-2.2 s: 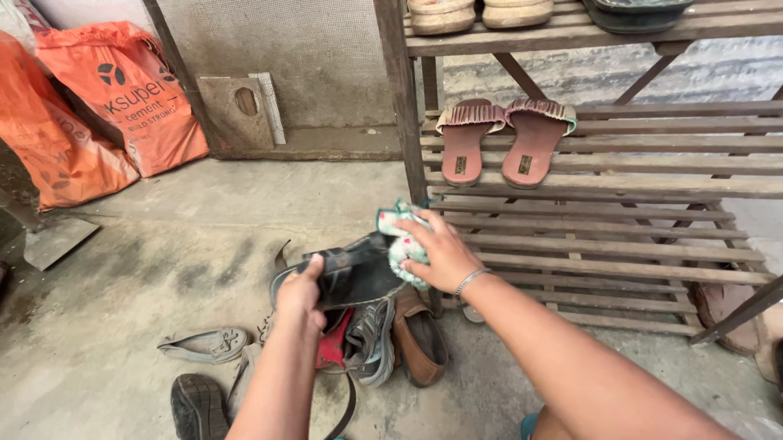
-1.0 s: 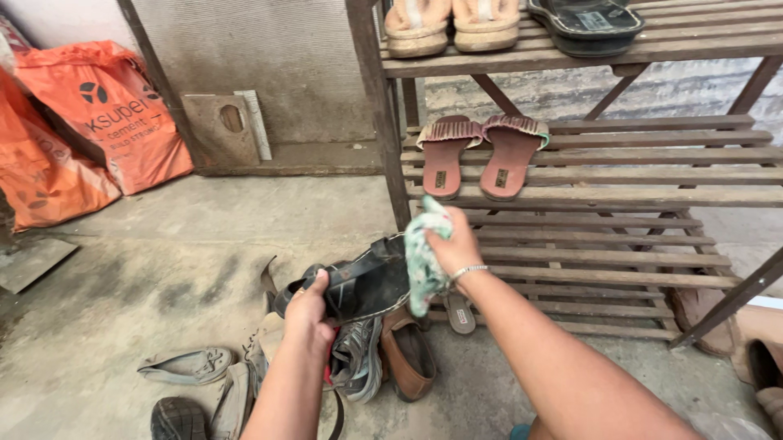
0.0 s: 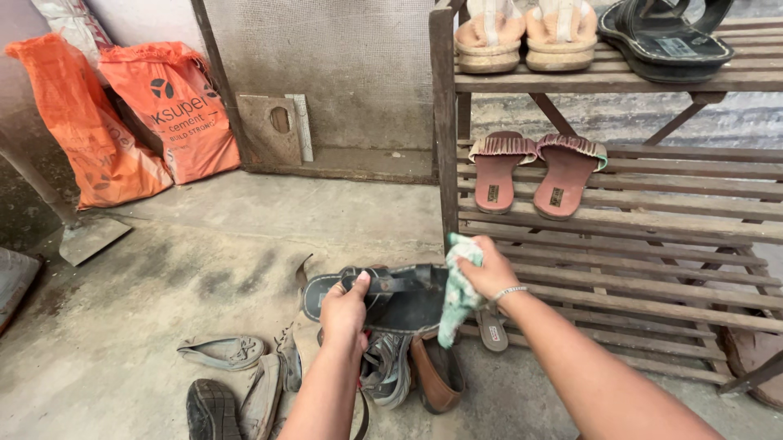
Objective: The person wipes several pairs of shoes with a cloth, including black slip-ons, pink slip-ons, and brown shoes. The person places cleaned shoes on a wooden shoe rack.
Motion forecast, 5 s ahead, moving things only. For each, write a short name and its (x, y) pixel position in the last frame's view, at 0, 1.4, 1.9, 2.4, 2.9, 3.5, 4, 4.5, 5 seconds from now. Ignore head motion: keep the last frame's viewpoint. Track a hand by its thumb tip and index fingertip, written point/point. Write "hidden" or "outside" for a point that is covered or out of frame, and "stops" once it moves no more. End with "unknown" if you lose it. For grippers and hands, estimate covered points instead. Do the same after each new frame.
green and white floral cloth: (459, 287) (472, 285) (456, 274) (465, 271) (426, 282) (426, 322) (476, 270) (434, 325) (475, 278)
black sandal with white stitching: (382, 298) (401, 296) (399, 287) (407, 281) (405, 266) (423, 277) (387, 279) (419, 282) (385, 275)
left hand: (363, 273)/(367, 279) (369, 282)/(374, 279) (362, 282)/(373, 280) (370, 284)/(375, 283) (376, 282)/(383, 283) (383, 286)/(389, 287) (353, 281)/(352, 284) (399, 282)/(403, 284) (354, 279)/(361, 280)
right hand: (458, 261)/(469, 242) (459, 271)/(456, 255) (435, 287)/(457, 239) (454, 268)/(456, 251) (445, 310)/(418, 265) (436, 322)/(430, 313) (484, 299)/(480, 272) (447, 319)/(426, 311) (491, 292)/(484, 275)

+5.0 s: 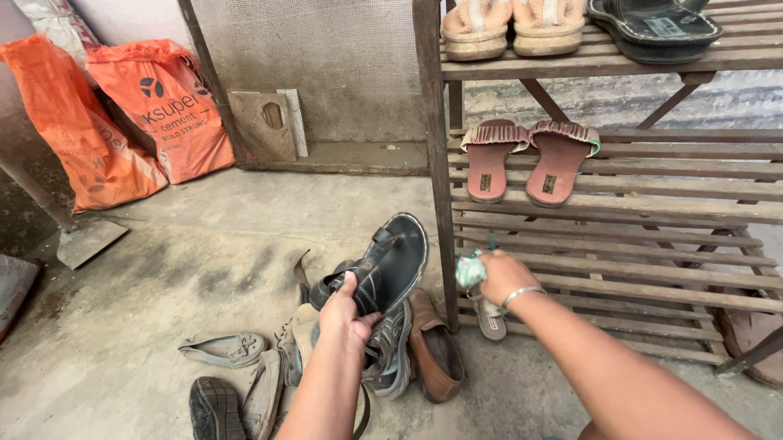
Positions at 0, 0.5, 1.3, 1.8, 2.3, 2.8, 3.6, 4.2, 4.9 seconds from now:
green and white floral cloth: (471, 269) (438, 301) (427, 280) (424, 274) (414, 310) (428, 368) (490, 326) (449, 281) (535, 252)
black sandal with white stitching: (382, 269) (414, 270) (410, 318) (406, 322) (374, 291) (391, 293) (342, 291) (383, 290) (468, 233)
left hand: (350, 273)/(358, 274) (400, 275)/(410, 276) (416, 340)/(383, 262) (407, 314)/(377, 284) (390, 290)/(362, 278) (407, 318)/(384, 282) (360, 300)/(325, 269) (390, 290)/(355, 265) (463, 242)/(423, 208)
right hand: (487, 282)/(480, 266) (422, 325)/(430, 268) (439, 321)/(418, 283) (430, 311)/(413, 277) (421, 322)/(397, 310) (416, 338)/(411, 338) (497, 303)/(482, 294) (476, 300)/(455, 294) (521, 325)/(506, 248)

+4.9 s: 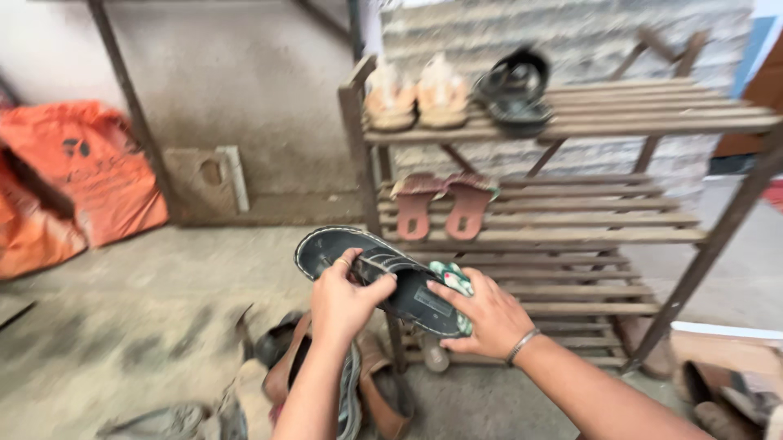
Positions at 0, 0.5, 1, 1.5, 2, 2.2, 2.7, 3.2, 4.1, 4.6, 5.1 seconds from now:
green and white floral cloth: (453, 284) (578, 220) (592, 220) (583, 172) (570, 173) (580, 180) (592, 231) (575, 302) outside outside outside
black sandal with white stitching: (385, 276) (514, 159) (556, 124) (580, 90) (565, 92) (566, 95) (572, 104) stops
left hand: (390, 281)/(357, 254) (507, 194)/(453, 111) (501, 155)/(481, 99) (514, 159)/(509, 131) (508, 144)/(511, 133) (508, 147)/(508, 130) (483, 192)/(482, 135) (448, 220)/(443, 164) (517, 308)/(503, 262) (597, 341)/(584, 296) (587, 353)/(578, 317)
right hand: (447, 348)/(429, 283) (522, 268)/(561, 191) (551, 224)/(612, 168) (555, 132)/(604, 135) (539, 145)/(590, 130) (549, 148)/(599, 125) (577, 212)/(607, 173) (562, 280)/(582, 242) (643, 429)/(654, 402) outside outside/(774, 435)

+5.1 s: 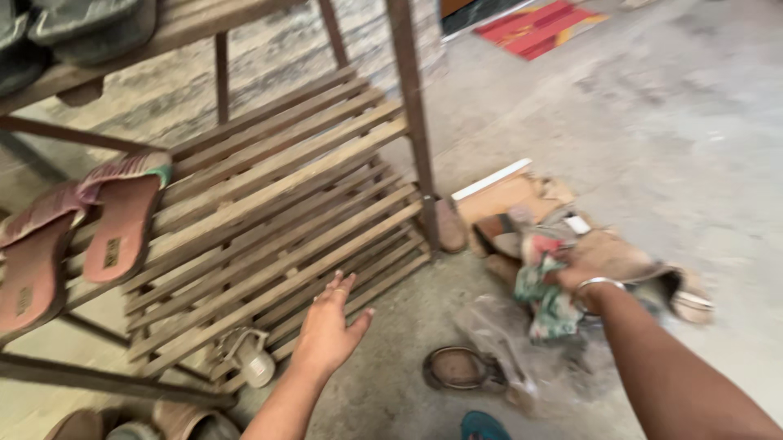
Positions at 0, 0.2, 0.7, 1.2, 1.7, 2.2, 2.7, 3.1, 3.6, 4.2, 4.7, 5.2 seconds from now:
green and white floral cloth: (547, 297) (530, 272) (488, 234) (333, 330) (268, 428) outside outside outside outside outside outside outside
pink slip-on shoe with white stripes: (544, 251) (564, 294) (546, 234) (347, 247) (261, 367) (218, 414) outside outside (174, 428) (184, 416) (211, 432) (222, 434)
left hand: (369, 311)/(349, 273) (368, 306)/(348, 271) (300, 332)/(279, 304) outside/(59, 437) outside outside outside outside outside outside outside outside
right hand: (543, 281)/(550, 260) (539, 253)/(542, 249) (523, 214)/(533, 214) (323, 278)/(321, 263) (231, 391)/(214, 376) outside/(154, 434) outside outside outside outside outside outside

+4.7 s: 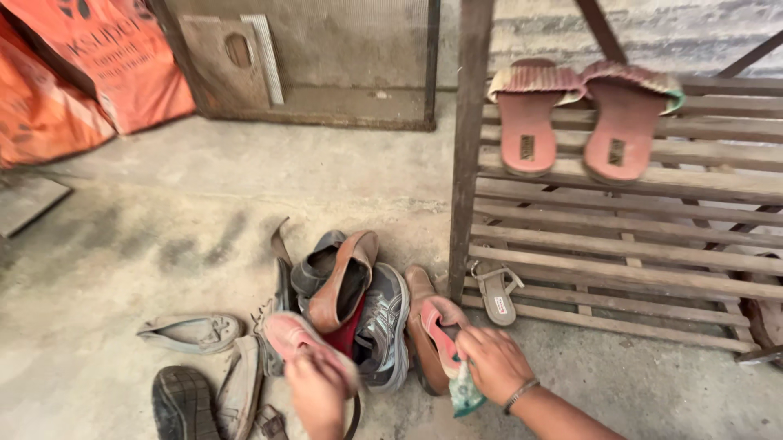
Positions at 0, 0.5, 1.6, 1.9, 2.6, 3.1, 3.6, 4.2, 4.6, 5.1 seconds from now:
green and white floral cloth: (465, 389) (516, 427) outside outside (526, 320) (507, 340) (481, 323) (467, 338) (543, 357) (481, 327)
pink slip-on shoe with white stripes: (443, 330) (487, 354) (488, 364) (475, 366) (438, 384) (444, 382) (473, 391) (466, 401) (490, 381) (471, 384)
pink slip-on shoe with white stripes: (306, 347) (413, 297) outside stops
left hand: (321, 356)/(311, 347) (398, 321)/(392, 298) (506, 419)/(499, 384) (484, 415)/(476, 386) (433, 356)/(423, 356) (417, 388)/(420, 371) (449, 378)/(446, 371) (456, 385)/(454, 379) (437, 374)/(431, 371) (442, 370)/(442, 364)
right hand: (473, 361)/(469, 354) (524, 390)/(521, 385) (527, 429)/(525, 427) (523, 411)/(522, 411) (541, 325)/(578, 279) (528, 345)/(512, 329) (522, 367)/(488, 347) (486, 389)/(460, 362) (547, 362)/(537, 351) (506, 372)/(486, 343)

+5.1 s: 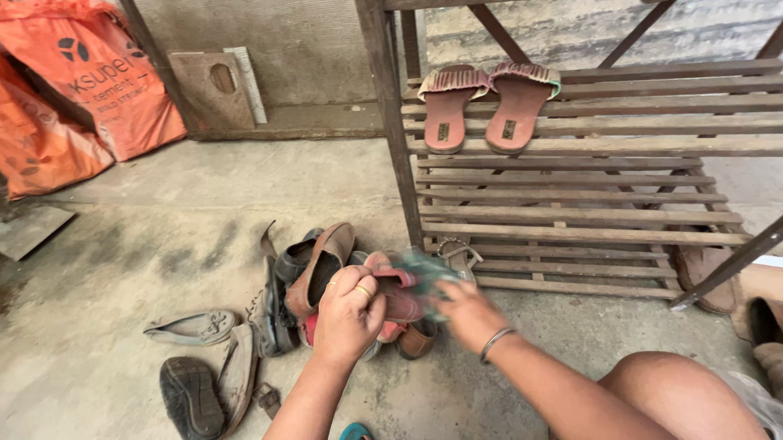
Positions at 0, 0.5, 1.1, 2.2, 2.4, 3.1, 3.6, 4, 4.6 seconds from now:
green and white floral cloth: (426, 279) (457, 278) (444, 280) (415, 236) (384, 257) (447, 242) (470, 265) (417, 298) (428, 255)
pink slip-on shoe with white stripes: (396, 299) (379, 291) (383, 303) (370, 270) (362, 292) (402, 288) (391, 271) (380, 284) (401, 300)
left hand: (376, 293)/(373, 286) (355, 288)/(352, 282) (370, 290)/(370, 285) (348, 270)/(352, 268) (358, 278)/(363, 276) (364, 286)/(368, 285) (342, 272)/(345, 267) (366, 262)/(373, 266) (385, 259)/(393, 262)
right hand: (447, 311)/(432, 292) (472, 272)/(471, 265) (464, 241)/(456, 249) (432, 266)/(418, 242) (412, 287)/(393, 280) (465, 263)/(457, 242) (482, 274)/(471, 259) (409, 296)/(411, 277) (419, 269)/(426, 243)

